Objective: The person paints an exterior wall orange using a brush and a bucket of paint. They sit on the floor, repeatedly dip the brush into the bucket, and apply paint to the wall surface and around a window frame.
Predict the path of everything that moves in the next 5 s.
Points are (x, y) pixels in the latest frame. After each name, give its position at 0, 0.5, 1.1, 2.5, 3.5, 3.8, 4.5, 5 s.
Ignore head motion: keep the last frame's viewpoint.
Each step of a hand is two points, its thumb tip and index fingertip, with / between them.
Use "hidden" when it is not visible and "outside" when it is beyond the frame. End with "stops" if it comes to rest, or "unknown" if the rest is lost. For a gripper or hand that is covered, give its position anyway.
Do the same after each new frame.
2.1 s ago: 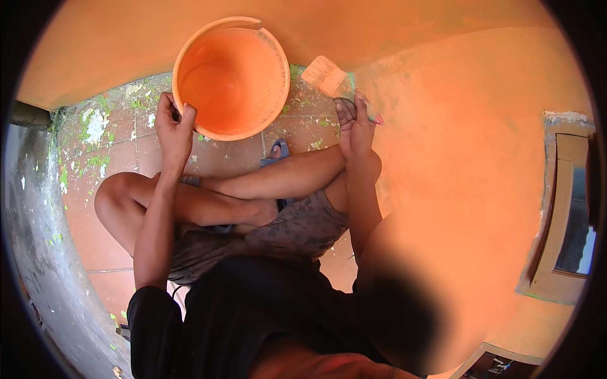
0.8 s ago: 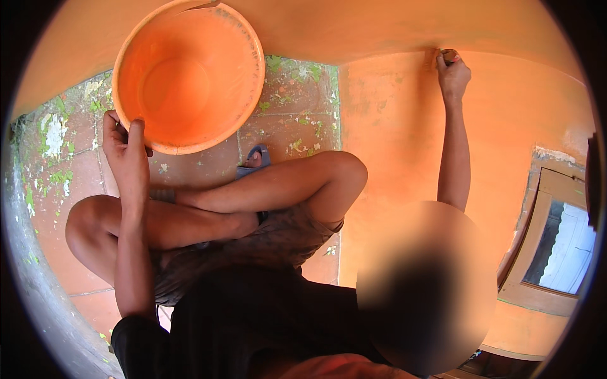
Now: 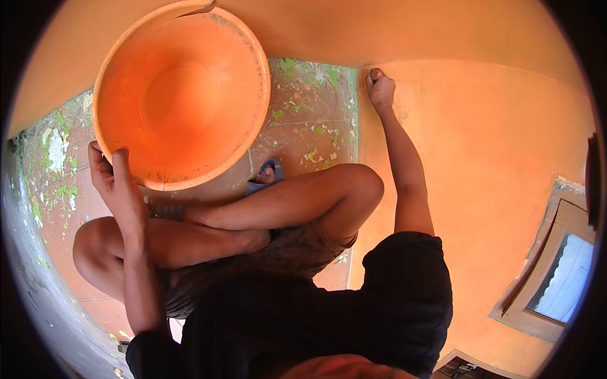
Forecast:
paintbrush with red-tipped handle: (372, 76) (551, 86) (379, 79) (375, 85) (511, 86) (378, 92) (556, 116) (369, 103)
left hand: (119, 143)/(120, 143) (125, 144)/(130, 147) (125, 146)/(130, 152) (128, 144)/(131, 147) (128, 139)/(131, 144) (126, 145)/(129, 150) (128, 141)/(130, 148) (124, 143)/(126, 151)
right hand: (367, 75)/(372, 77) (556, 77)/(558, 83) (374, 76)/(377, 75) (371, 83)/(376, 84) (514, 85)/(516, 81) (375, 92)/(379, 93) (555, 111)/(556, 109) (361, 107)/(367, 107)

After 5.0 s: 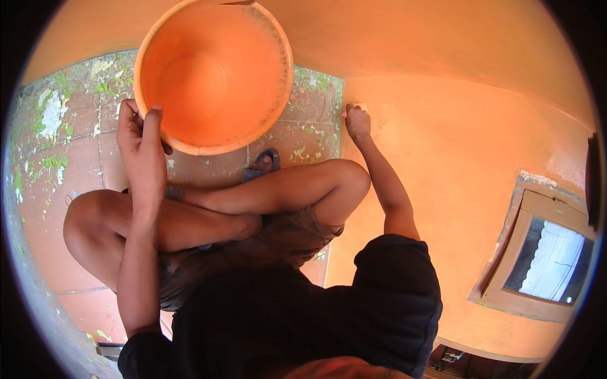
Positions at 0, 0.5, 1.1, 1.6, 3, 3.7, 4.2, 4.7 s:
orange plastic bucket with cracked rim: (213, 76) (219, 81) (215, 83) (208, 86) (209, 92) (212, 83) (205, 80) (214, 83)
paintbrush with red-tipped handle: (353, 110) (411, 109) (467, 133) (362, 124) (365, 120) (528, 152) (351, 114) (402, 117)
left hand: (152, 102)/(152, 111) (157, 95)/(158, 102) (162, 99)/(159, 107) (143, 103)/(145, 106) (148, 102)/(150, 105) (156, 104)/(155, 110) (141, 111)/(143, 114) (146, 100)/(146, 104)
right hand: (345, 113)/(350, 113) (411, 105)/(414, 106) (445, 131)/(455, 137) (361, 123)/(361, 122) (366, 120)/(367, 120) (526, 152)/(525, 151) (344, 116)/(350, 117) (403, 116)/(402, 114)

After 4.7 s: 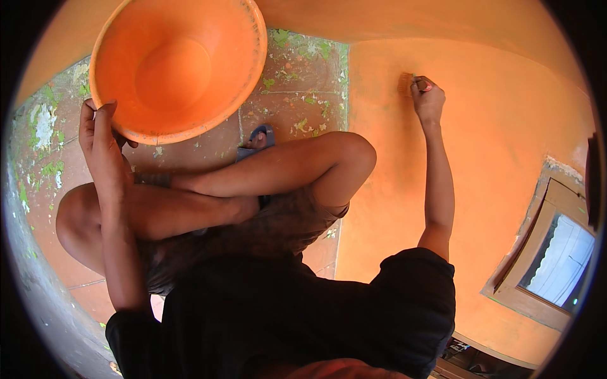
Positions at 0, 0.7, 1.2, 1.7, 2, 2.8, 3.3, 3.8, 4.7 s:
orange plastic bucket with cracked rim: (178, 63) (176, 47) (166, 47) (152, 45) (154, 46) (166, 48) (167, 49) (161, 50) (159, 54)
paintbrush with red-tipped handle: (414, 84) (568, 162) (347, 57) (358, 85) (348, 82) (340, 82) (342, 83) (341, 84) (332, 85)
left hand: (109, 97)/(111, 101) (120, 88)/(120, 96) (106, 88)/(108, 95) (83, 92)/(98, 83) (80, 91)/(96, 88) (86, 92)/(105, 93) (85, 95)/(99, 98) (82, 95)/(99, 88) (81, 96)/(95, 98)
right hand: (416, 82)/(415, 81) (570, 167)/(572, 160) (359, 69)/(356, 62) (367, 102)/(364, 93) (358, 99)/(355, 90) (360, 101)/(354, 90) (359, 103)/(354, 91) (355, 103)/(352, 93) (346, 100)/(343, 91)

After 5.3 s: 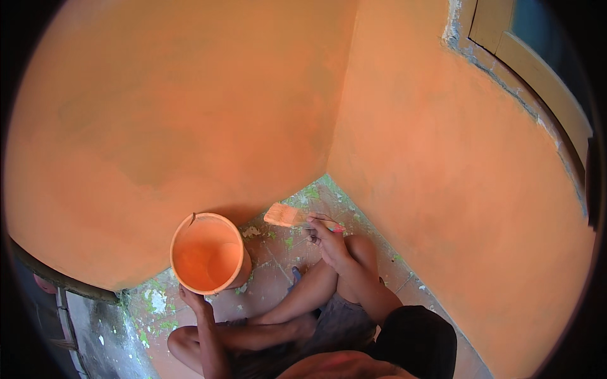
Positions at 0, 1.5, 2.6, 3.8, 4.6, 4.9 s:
orange plastic bucket with cracked rim: (209, 254) (202, 259) (221, 251) (234, 258) stops
paintbrush with red-tipped handle: (298, 219) (307, 217) (252, 245) (230, 271) (247, 246) (243, 256)
left hand: (182, 279)/(185, 275) (185, 282)/(183, 277) (196, 274)/(189, 263) (211, 279)/(203, 262) (204, 277)/(197, 265) (204, 278)/(197, 266)
right hand: (312, 220)/(311, 216) (323, 218)/(320, 214) (256, 248)/(254, 241) (229, 271)/(226, 273) (259, 239)/(259, 236) (251, 259)/(251, 254)

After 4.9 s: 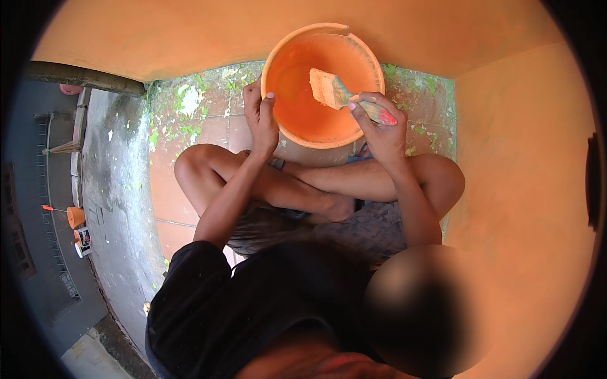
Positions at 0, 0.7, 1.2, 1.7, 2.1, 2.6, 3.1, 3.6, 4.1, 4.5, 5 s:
orange plastic bucket with cracked rim: (322, 85) (330, 93) (329, 100) (332, 110) (325, 98) (329, 91) (331, 92) stops
paintbrush with red-tipped handle: (344, 96) (339, 114) (339, 117) (342, 118) (337, 121) (331, 119) (333, 125) (337, 123) (337, 120) stops
left hand: (272, 95)/(269, 76) (283, 98)/(280, 77) (284, 95)/(281, 73) (285, 93)/(279, 66) (273, 92)/(272, 73) (275, 97)/(274, 79) (284, 101)/(278, 78) (290, 99)/(285, 76) stops
right hand: (353, 105)/(355, 99) (339, 116)/(341, 111) (340, 115)/(343, 111) (341, 119)/(344, 111) (336, 122)/(338, 117) (335, 124)/(335, 117) (334, 127)/(333, 119) (337, 127)/(337, 119) (337, 119)/(337, 113) stops

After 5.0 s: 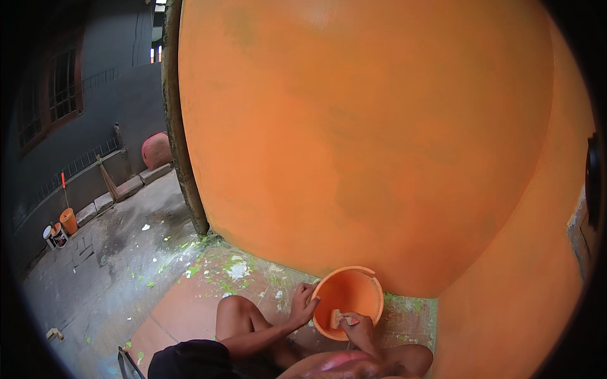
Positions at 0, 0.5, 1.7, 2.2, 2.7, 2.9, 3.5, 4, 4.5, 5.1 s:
orange plastic bucket with cracked rim: (347, 303) (345, 303) (334, 296) (312, 283) (305, 283) (305, 282) (312, 283) (304, 284) (310, 283) (319, 283)
paintbrush with red-tipped handle: (342, 319) (340, 320) (383, 295) (443, 311) (432, 308) (440, 299) (496, 252) (431, 309) (460, 278) (517, 240)
left hand: (317, 298)/(318, 285) (313, 296)/(314, 284) (303, 286)/(304, 278) (281, 276)/(285, 274) (274, 275)/(278, 274) (275, 276)/(278, 274) (280, 277)/(284, 275) (272, 277)/(277, 275) (278, 277)/(281, 275) (285, 277)/(290, 273)
right hand: (341, 319)/(343, 314) (335, 319)/(335, 320) (396, 294)/(391, 294) (448, 314)/(447, 314) (435, 310)/(437, 310) (443, 299)/(444, 299) (496, 252)/(497, 246) (434, 310)/(436, 309) (465, 278)/(464, 278) (517, 222)/(514, 219)

